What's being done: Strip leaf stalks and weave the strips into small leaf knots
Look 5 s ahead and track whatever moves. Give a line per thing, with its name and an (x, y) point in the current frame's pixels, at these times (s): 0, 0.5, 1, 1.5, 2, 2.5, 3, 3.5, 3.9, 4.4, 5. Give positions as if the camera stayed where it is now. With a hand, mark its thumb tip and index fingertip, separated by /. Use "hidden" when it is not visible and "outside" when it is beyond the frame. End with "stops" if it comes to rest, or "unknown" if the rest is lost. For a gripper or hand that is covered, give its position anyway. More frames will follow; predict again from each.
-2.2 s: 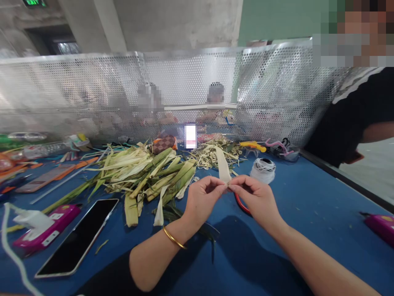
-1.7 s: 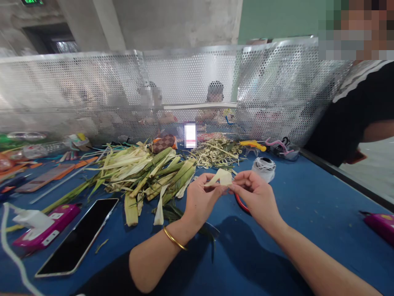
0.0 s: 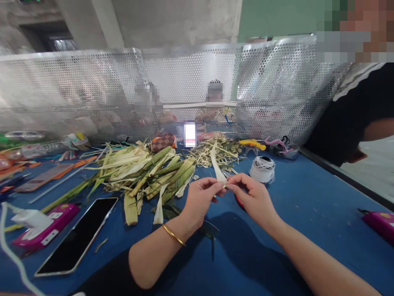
left hand: (226, 183)/(224, 188) (224, 185)/(224, 187) (232, 189)/(225, 188) (224, 184)/(223, 189) stops
right hand: (228, 184)/(228, 188) (228, 185)/(229, 189) (228, 185)/(230, 188) (227, 184)/(232, 184) (229, 184)/(230, 184) (229, 185)/(224, 189) (229, 184)/(230, 188) (227, 184)/(231, 183) (228, 183)/(232, 179) (229, 186)/(224, 189) (228, 184)/(229, 188)

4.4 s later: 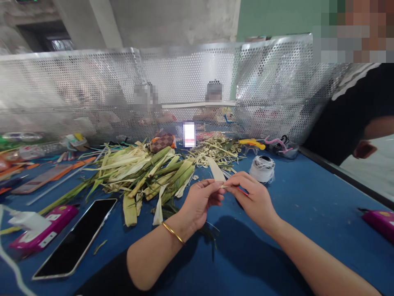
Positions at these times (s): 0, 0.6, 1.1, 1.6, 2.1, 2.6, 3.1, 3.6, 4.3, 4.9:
pale husk strip: (217, 172) (219, 169) (218, 170) (222, 174) (223, 180) (220, 177) (219, 174) (224, 174) (223, 178) (217, 177)
right hand: (228, 186)/(224, 189) (228, 184)/(229, 188) (228, 185)/(228, 188) (225, 187)/(228, 182) (225, 187)/(233, 189) (230, 183)/(232, 181) (225, 186)/(227, 187) (228, 185)/(229, 190) (227, 185)/(231, 189) (230, 184)/(226, 189)

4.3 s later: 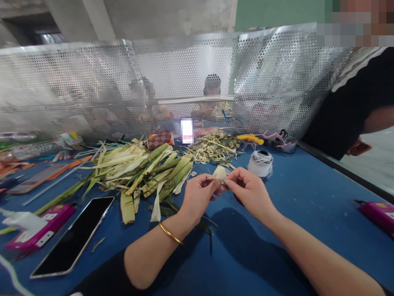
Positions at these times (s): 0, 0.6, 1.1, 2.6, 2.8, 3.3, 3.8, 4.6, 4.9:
right hand: (225, 180)/(228, 184) (227, 180)/(223, 184) (224, 181)/(224, 184) (225, 182)/(221, 182) (224, 182)/(220, 184) (226, 180)/(226, 184) (225, 181)/(222, 182) (226, 181)/(226, 183) (226, 179)/(225, 182)

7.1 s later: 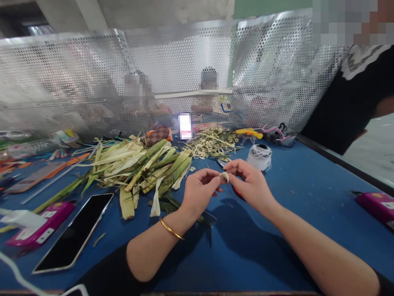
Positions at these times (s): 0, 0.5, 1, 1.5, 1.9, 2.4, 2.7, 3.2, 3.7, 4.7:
pale husk strip: (224, 176) (217, 173) (222, 173) (220, 173) (217, 172) (217, 173) (211, 167) (199, 162) (201, 164) (217, 174)
red and yellow scissors: (237, 183) (237, 183) (237, 183) (237, 183) (237, 183) (239, 177) (238, 175) (232, 175) (227, 178) (229, 168)
left hand: (223, 177)/(224, 179) (220, 175)/(217, 178) (221, 178)/(222, 178) (225, 176)/(222, 177) (222, 175)/(218, 177) (217, 172)/(214, 174) (211, 165)/(208, 167) (201, 159)/(198, 163) (203, 161)/(200, 166) (219, 172)/(216, 176)
right hand: (224, 174)/(225, 172) (222, 176)/(222, 179) (223, 175)/(222, 173) (223, 176)/(223, 176) (220, 177)/(221, 178) (243, 182)/(242, 176) (244, 183)/(239, 173) (226, 185)/(223, 165) (224, 187)/(219, 172) (218, 181)/(224, 166)

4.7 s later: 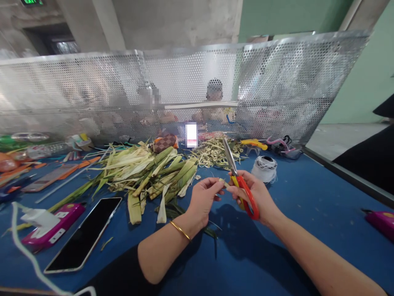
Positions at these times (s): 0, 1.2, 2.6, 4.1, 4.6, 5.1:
pale husk strip: (224, 183) (228, 188) hidden (226, 189) (225, 189) (239, 174)
red and yellow scissors: (238, 179) (240, 179) (236, 194) (244, 194) stops
left hand: (226, 182)/(223, 185) (228, 188)/(226, 188) (208, 169)/(207, 171) (228, 188)/(228, 189) (225, 188)/(221, 186) (202, 179)/(203, 177)
right hand: (226, 190)/(231, 176) (229, 187)/(231, 175) (221, 193)/(223, 193) (224, 190)/(222, 191) (227, 190)/(226, 192) (240, 175)/(239, 177)

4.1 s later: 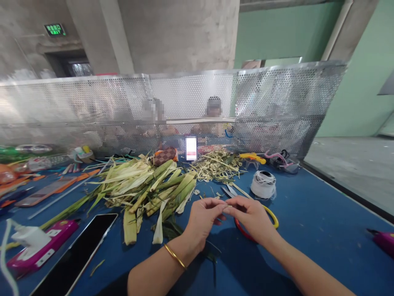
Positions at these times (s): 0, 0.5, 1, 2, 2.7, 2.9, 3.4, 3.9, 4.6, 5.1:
pale husk strip: (225, 206) (224, 206) (239, 191) hidden hidden hidden hidden hidden hidden hidden
cross-shaped woven leaf knot: (209, 205) (209, 205) (209, 205) (227, 201) (227, 203) (226, 204) (228, 207) (229, 206) (226, 201) (234, 218)
left hand: (227, 205)/(227, 206) (225, 205)/(220, 202) (202, 195)/(202, 192) (214, 185)/(216, 193) (229, 205)/(231, 202) (230, 206)/(234, 204) (228, 209)/(235, 210) (234, 210)/(236, 209) (226, 204)/(227, 205) (231, 220)/(231, 227)
right hand: (223, 207)/(222, 209) (226, 207)/(225, 210) (239, 192)/(239, 193) (232, 202)/(232, 204) (235, 199)/(232, 202) (229, 204)/(226, 209) (231, 206)/(232, 210) (232, 206)/(233, 210) (233, 210)/(225, 214) (230, 212)/(234, 216)

